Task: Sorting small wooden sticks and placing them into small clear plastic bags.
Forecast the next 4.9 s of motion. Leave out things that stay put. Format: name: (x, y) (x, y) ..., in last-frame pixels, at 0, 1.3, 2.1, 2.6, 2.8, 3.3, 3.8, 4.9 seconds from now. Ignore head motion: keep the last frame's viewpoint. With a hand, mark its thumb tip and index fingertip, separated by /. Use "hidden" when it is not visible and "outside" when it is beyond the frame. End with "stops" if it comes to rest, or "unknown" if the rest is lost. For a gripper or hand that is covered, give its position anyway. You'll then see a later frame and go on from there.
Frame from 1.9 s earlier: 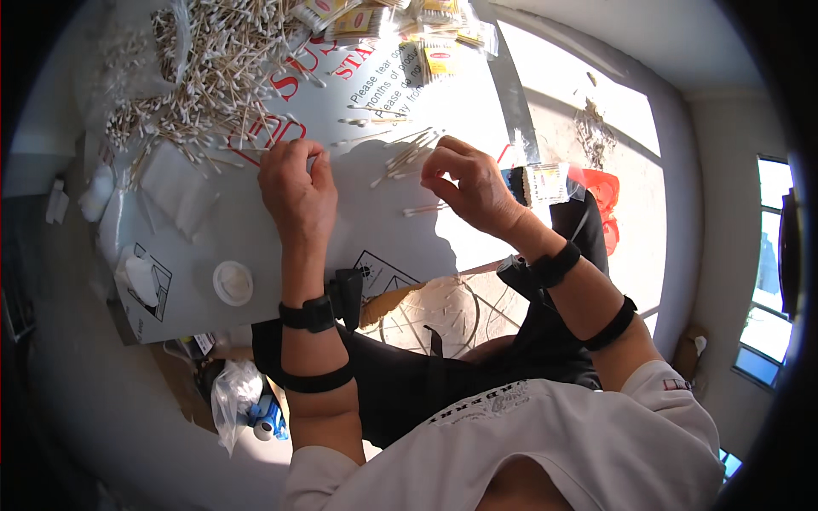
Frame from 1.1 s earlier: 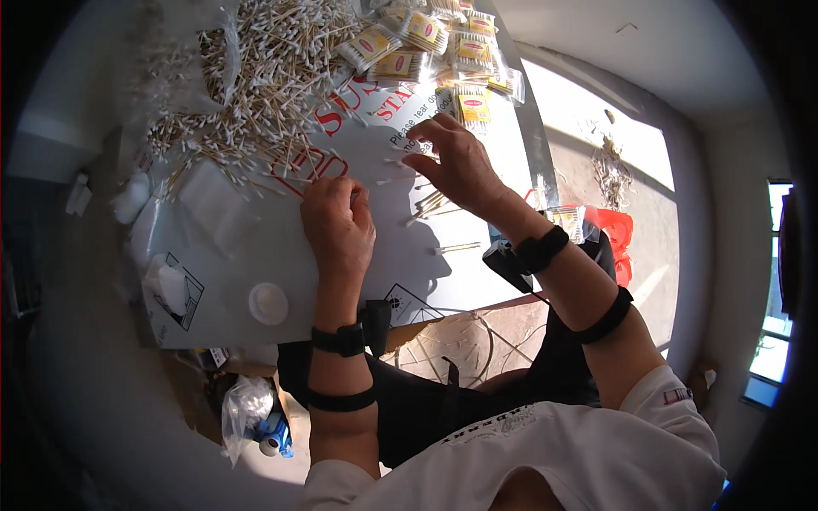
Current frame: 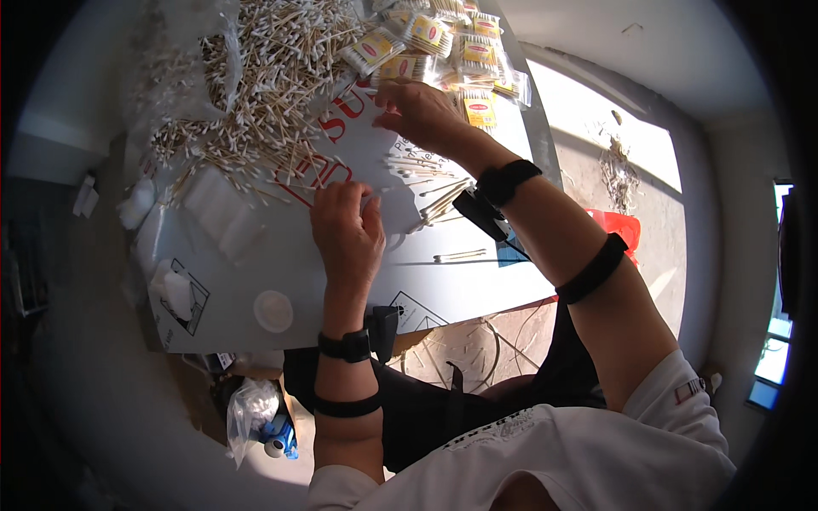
bunch of wooden cotton swabs: (441, 201) (456, 201) (474, 227) (462, 226) (455, 223) (442, 224) (442, 213) (468, 221)
left hand: (373, 198)/(366, 195) (402, 174)/(395, 145) (459, 239)/(451, 188) (473, 249)/(447, 189) (466, 246)/(442, 188) (414, 261)/(392, 206) (458, 237)/(433, 186) (468, 241)/(453, 190)
right hand: (379, 121)/(383, 107) (468, 188)/(460, 169) (504, 189)/(488, 172) (475, 216)/(478, 208) (473, 214)/(478, 211) (512, 259)/(513, 263) (483, 304)/(485, 300) (510, 195)/(494, 173)

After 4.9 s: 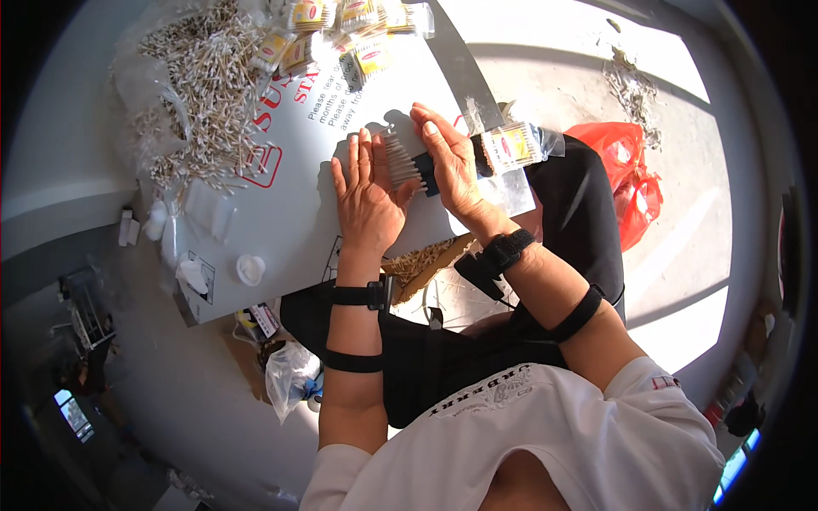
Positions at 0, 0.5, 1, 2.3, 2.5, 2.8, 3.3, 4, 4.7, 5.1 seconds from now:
bunch of wooden cotton swabs: (399, 160) (397, 177) (379, 179) (378, 177) (384, 173) (380, 166) (386, 163) (386, 164) (400, 175) (401, 177)
left hand: (410, 179)/(376, 136) (374, 163)/(375, 150) (358, 170)/(358, 160) (379, 172)/(348, 130) (366, 166)/(330, 134) (311, 151)/(295, 135) (319, 164)/(309, 145) (334, 145)/(329, 121) (417, 205)/(381, 155) (417, 204)/(381, 155)
right hand: (426, 124)/(414, 108) (427, 176)/(424, 170) (413, 226)/(407, 210) (410, 231)/(405, 211) (417, 204)/(413, 182) (407, 128)/(403, 104) (399, 112)/(396, 91) (398, 111)/(393, 95) (424, 180)/(426, 177) (424, 182)/(425, 179)

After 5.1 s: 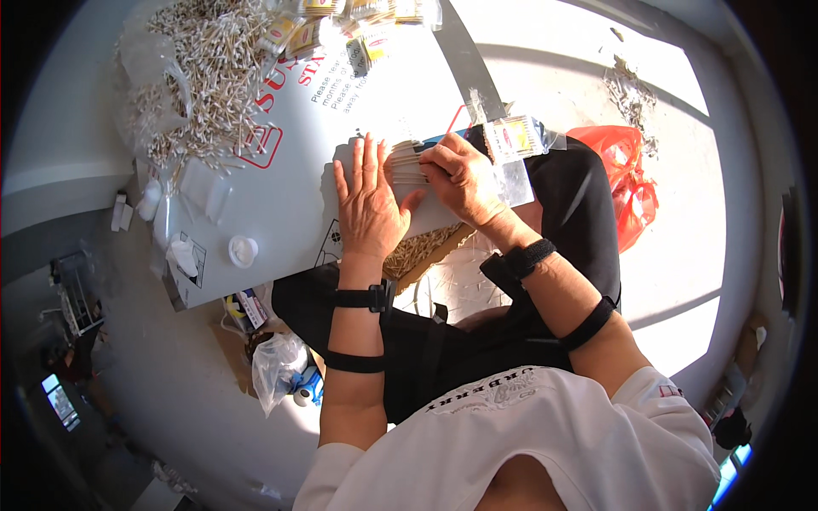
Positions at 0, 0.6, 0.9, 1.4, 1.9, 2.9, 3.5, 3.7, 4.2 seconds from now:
bunch of wooden cotton swabs: (403, 164) (406, 158) (406, 157) (405, 156) (404, 157) (411, 166) (422, 162) (429, 160) (431, 164)
left hand: (417, 192)/(383, 141) (419, 191)/(379, 143) (419, 192)/(378, 144) (420, 191)/(381, 144) (421, 189)/(380, 143) (419, 189)/(390, 149) (393, 155)/(374, 128) (428, 179)/(395, 136) (437, 193)/(410, 144)
right hand: (425, 169)/(427, 166) (421, 147)/(420, 142) (420, 146)/(419, 143) (416, 137)/(414, 134) (411, 132)/(410, 129) (422, 112)/(415, 107) (440, 140)/(432, 119) (445, 166)/(436, 122) (443, 185)/(425, 146)

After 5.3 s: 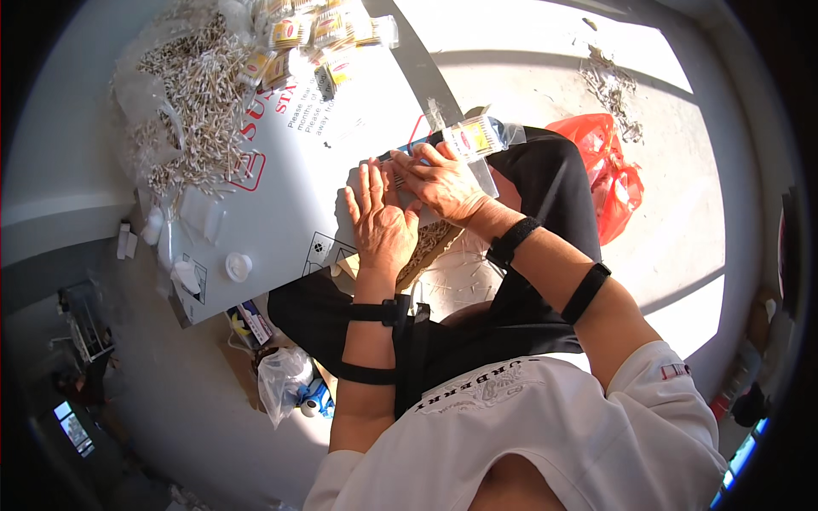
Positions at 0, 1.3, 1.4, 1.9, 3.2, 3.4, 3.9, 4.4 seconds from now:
bunch of wooden cotton swabs: (401, 176) (403, 175) (403, 175) (401, 172) (434, 153) stops
right hand: (413, 209)/(398, 165) (407, 188)/(396, 154) (406, 185)/(393, 151) (405, 177)/(392, 151) (466, 115)/(466, 120) (471, 111)/(469, 122) (472, 110)/(465, 121) (476, 110)/(472, 111)

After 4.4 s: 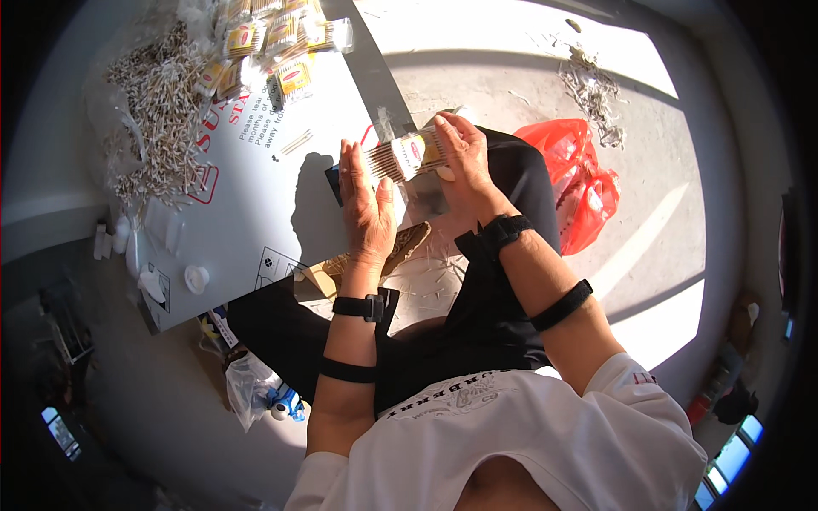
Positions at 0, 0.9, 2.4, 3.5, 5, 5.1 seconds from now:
bunch of wooden cotton swabs: (385, 161) (385, 164) (412, 157) stops
left hand: (389, 176)/(353, 140) (345, 159)/(332, 135) (366, 150)/(356, 129) (361, 149)/(357, 126) (411, 169)/(415, 130) (412, 168)/(411, 136)
right hand: (433, 118)/(431, 117) (437, 127)/(426, 137) (437, 130)/(418, 135) (452, 134)/(451, 143) (401, 168)/(408, 155) (401, 171)/(408, 157)

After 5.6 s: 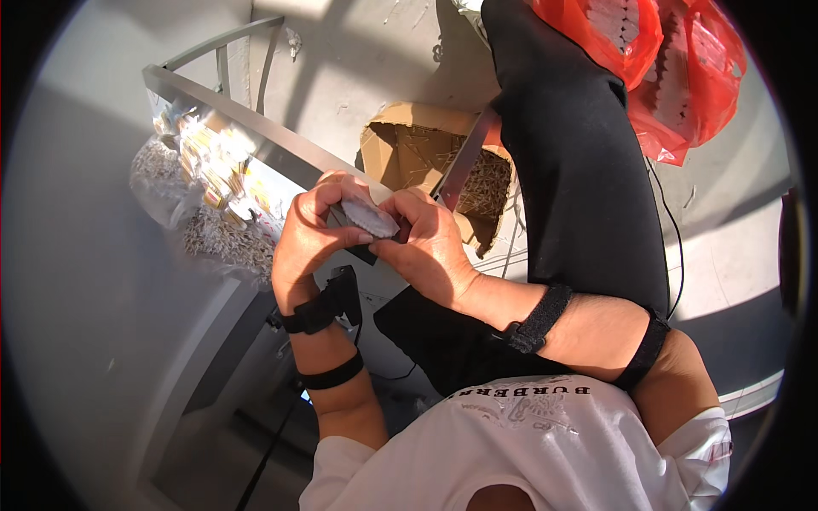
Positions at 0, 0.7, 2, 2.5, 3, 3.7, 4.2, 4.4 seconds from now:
bunch of wooden cotton swabs: (369, 217) (366, 215) (381, 205) (379, 206) (380, 205) (380, 205) (385, 190) (391, 182)
small clear bag with yellow label: (369, 216) (367, 214) (383, 200) (381, 201) (381, 201) (382, 201) (387, 183) (392, 174)
left hand: (368, 245)/(367, 204) (370, 241)/(372, 203) (329, 256)/(321, 212) (331, 255)/(321, 212) (330, 255)/(321, 212) (332, 252)/(321, 209) (439, 218)/(360, 192) (445, 202)/(369, 185)
right hand: (377, 245)/(387, 223) (383, 221)/(396, 225) (397, 175)/(410, 190) (394, 172)/(401, 183) (377, 163)/(386, 178) (410, 176)/(422, 186) (393, 177)/(384, 159) (396, 188)/(386, 173)

